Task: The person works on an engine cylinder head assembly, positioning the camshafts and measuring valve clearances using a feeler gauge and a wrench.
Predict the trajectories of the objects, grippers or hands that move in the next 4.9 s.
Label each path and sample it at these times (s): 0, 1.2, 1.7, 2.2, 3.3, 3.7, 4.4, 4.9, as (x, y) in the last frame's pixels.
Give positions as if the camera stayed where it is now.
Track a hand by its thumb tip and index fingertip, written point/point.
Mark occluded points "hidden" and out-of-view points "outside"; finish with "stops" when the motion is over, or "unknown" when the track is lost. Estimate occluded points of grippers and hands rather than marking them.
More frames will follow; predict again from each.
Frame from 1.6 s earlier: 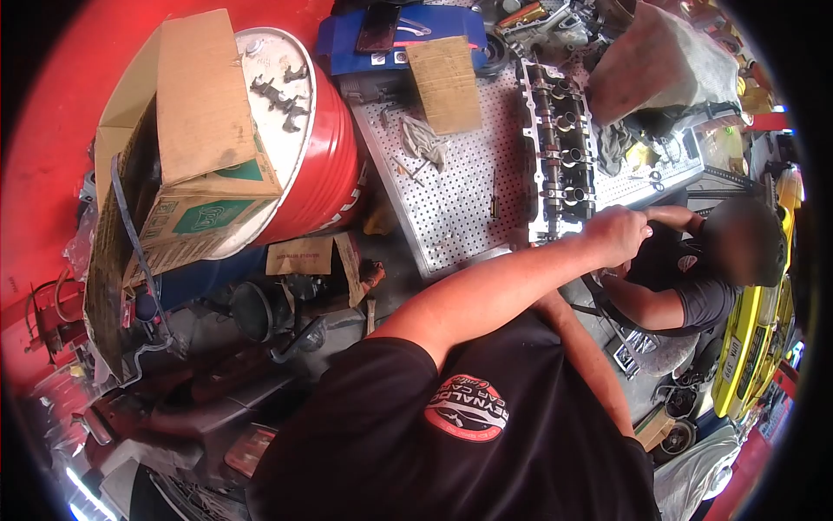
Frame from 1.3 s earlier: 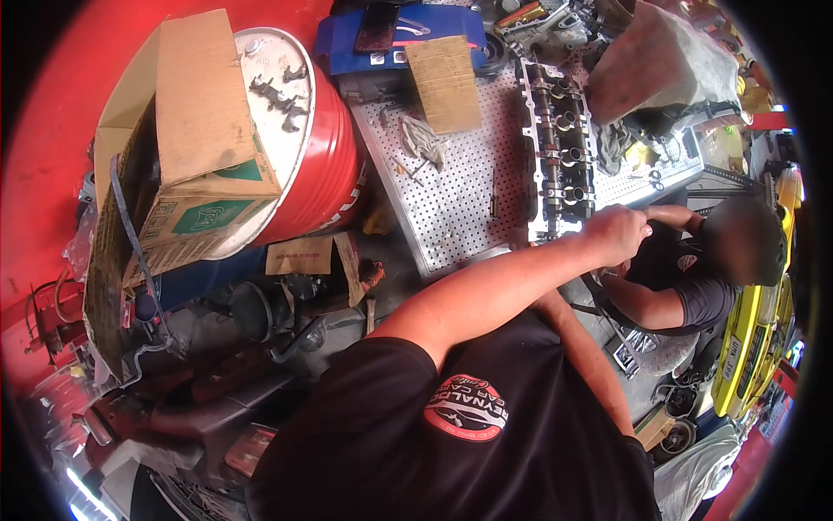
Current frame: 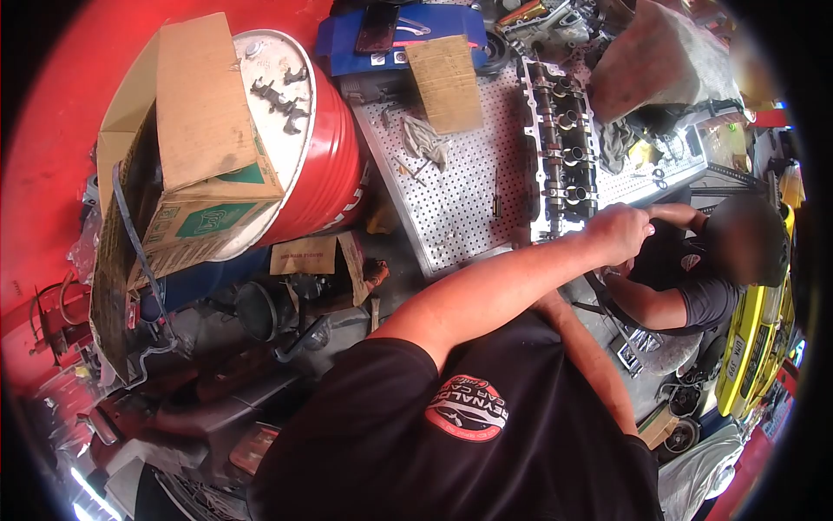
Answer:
left hand: (650, 231)/(637, 234) (648, 233)/(632, 240) (650, 230)/(635, 235) (649, 239)/(636, 242) (660, 232)/(646, 235) (655, 225)/(645, 232) (654, 219)/(650, 225) (659, 218)/(656, 222)
right hand: (499, 282)/(501, 264) (491, 244)/(493, 234) (508, 263)/(510, 255) (502, 257)/(508, 251) (508, 262)/(507, 256) (506, 268)/(501, 261) (505, 267)/(506, 263) (509, 274)/(510, 261)

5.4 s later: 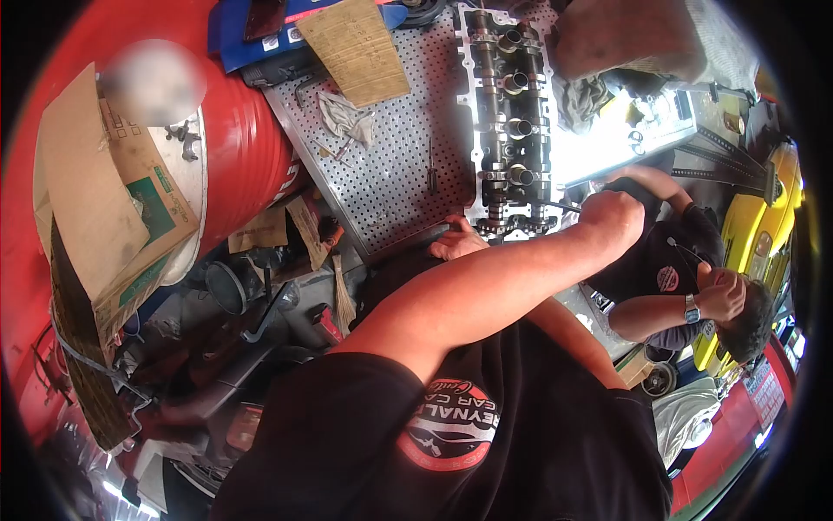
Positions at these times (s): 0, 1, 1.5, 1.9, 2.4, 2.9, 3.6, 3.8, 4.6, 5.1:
dark steel wrench: (566, 207) (568, 197) (585, 211) (602, 226) (539, 249) (464, 275) (347, 194) (442, 154) (464, 120) (459, 125)
metal feeler gauge: hidden hidden hidden hidden hidden hidden (572, 230) (565, 210) (578, 189) (578, 205)
steel camshaft with sprocket: (535, 120) (534, 115) (525, 116) (534, 107) (544, 150) (526, 124) stops
left hand: (623, 221)/(620, 223) (628, 207)/(625, 205) (627, 215)/(624, 213) (626, 204)/(610, 211) (628, 237)/(620, 238) (466, 278)/(472, 263) (376, 187)/(367, 174) (475, 154)/(441, 134) (474, 121)/(472, 126) (445, 130)/(445, 139)
right hand: (437, 268)/(437, 255) (435, 247)/(439, 240) (446, 267)/(437, 240) (447, 260)/(433, 247) (448, 263)/(433, 247) (447, 271)/(441, 253) (568, 237)/(573, 227) (572, 211)/(573, 200) (586, 188)/(579, 183) (577, 201)/(576, 197)

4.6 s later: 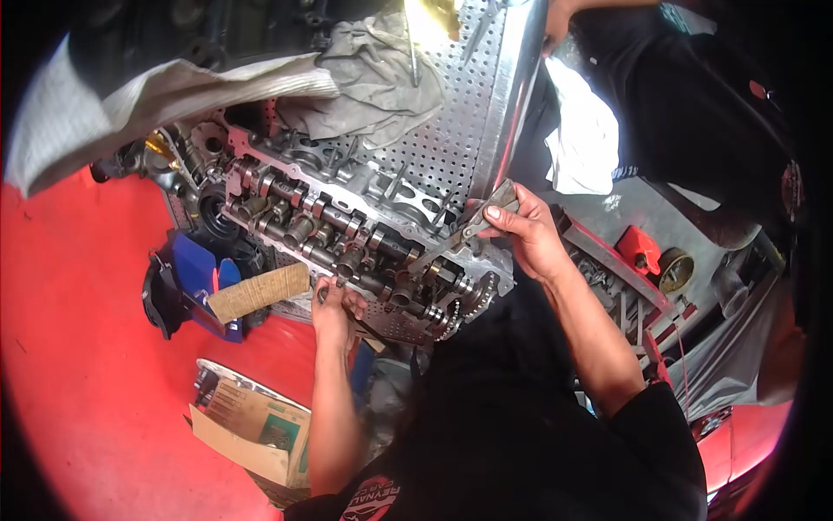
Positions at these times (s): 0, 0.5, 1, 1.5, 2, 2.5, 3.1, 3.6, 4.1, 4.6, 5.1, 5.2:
dark steel wrench: (324, 296) (328, 300) (332, 305) (336, 309) (344, 316) (351, 315) (323, 422) (376, 440) (370, 432) hidden hidden hidden
metal feeler gauge: (480, 219) (468, 287) (453, 294) (468, 259) (461, 271) (465, 252) (500, 289) hidden hidden hidden hidden hidden
steel camshaft with sprocket: (351, 225) (351, 225) (351, 225) (351, 225) (351, 225) (351, 225) (351, 225) (351, 225) (351, 225) (365, 238) (371, 205) (372, 204)
left hand: (333, 277)/(339, 280) (337, 291)/(347, 292) (332, 298)/(350, 289) (342, 290)/(349, 298) (349, 298)/(359, 304) (356, 298)/(366, 308) (327, 419)/(327, 404) (391, 451)/(387, 440) (372, 441)/(368, 433) (467, 400)/(471, 378) (500, 318)/(498, 296) (501, 313)/(498, 291)
right hand: (488, 207)/(484, 193) (451, 300)/(465, 266) (437, 352)/(442, 333) (466, 272)/(468, 252) (460, 272)/(462, 253) (470, 242)/(469, 231) (513, 296)/(514, 264) (429, 388)/(426, 384) (435, 354)/(414, 335) (397, 379)/(387, 361) (450, 349)/(439, 345) (450, 350)/(435, 346)

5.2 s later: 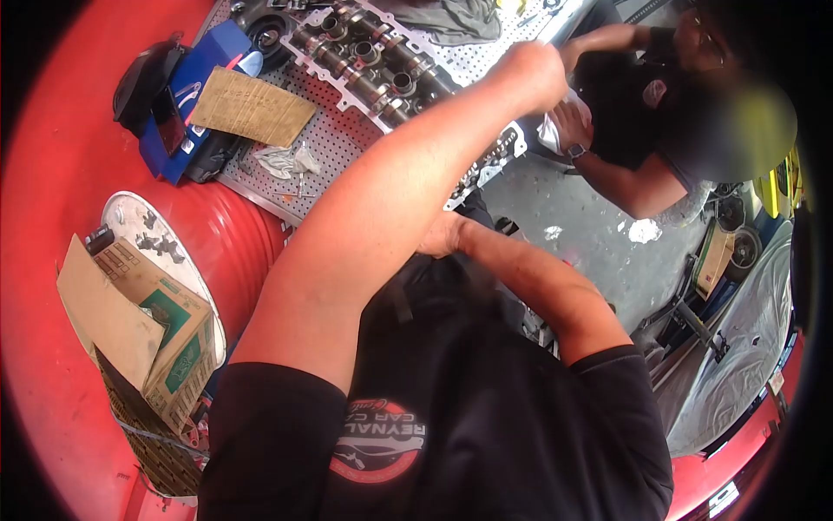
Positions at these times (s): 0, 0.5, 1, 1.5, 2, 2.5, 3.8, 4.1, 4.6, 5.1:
dark steel wrench: hidden hidden hidden (352, 193) hidden hidden (509, 146) (468, 195) (358, 216) (384, 195)
steel camshaft with sprocket: (420, 70) (416, 74) (483, 134) (414, 79) (414, 79) (410, 74) (401, 77) (410, 79) stops
left hand: (557, 78)/(549, 79) (555, 84)/(552, 85) (538, 41)/(536, 50) (384, 174)/(394, 171) (436, 188)/(439, 188) (557, 118)/(545, 126) (530, 155)/(526, 131) (548, 209)/(530, 174) (369, 213)/(372, 184) (390, 194)/(416, 186)
right hand: (421, 246)/(407, 237) (401, 235)/(373, 220) (416, 232)/(405, 222) (414, 230)/(405, 219) (409, 235)/(404, 228) (417, 225)/(416, 218) (407, 238)/(403, 227) (407, 233)/(403, 225) (408, 232)/(395, 223) (409, 227)/(390, 218)

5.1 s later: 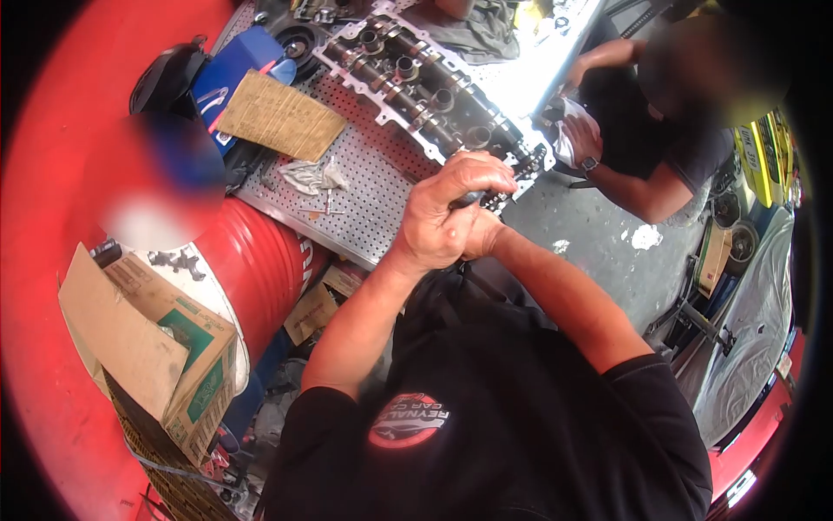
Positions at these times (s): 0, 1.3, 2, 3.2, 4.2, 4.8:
dark steel wrench: (469, 198) (543, 133) hidden (373, 262) (588, 134) (372, 240)
metal feeler gauge: hidden hidden hidden (495, 236) (531, 259) (543, 210)
steel camshaft with sprocket: (461, 91) (453, 85) (454, 81) (433, 152) (439, 87) (451, 115)
left hand: (470, 198)/(504, 188) (588, 121)/(580, 122) (563, 68)/(556, 64) (350, 252)/(343, 227) (589, 145)/(592, 137) (320, 264)/(328, 250)
right hand: (450, 240)/(431, 232) (459, 252)/(433, 236) (447, 246)/(426, 231) (512, 231)/(518, 226) (537, 255)/(540, 251) (555, 216)/(555, 210)

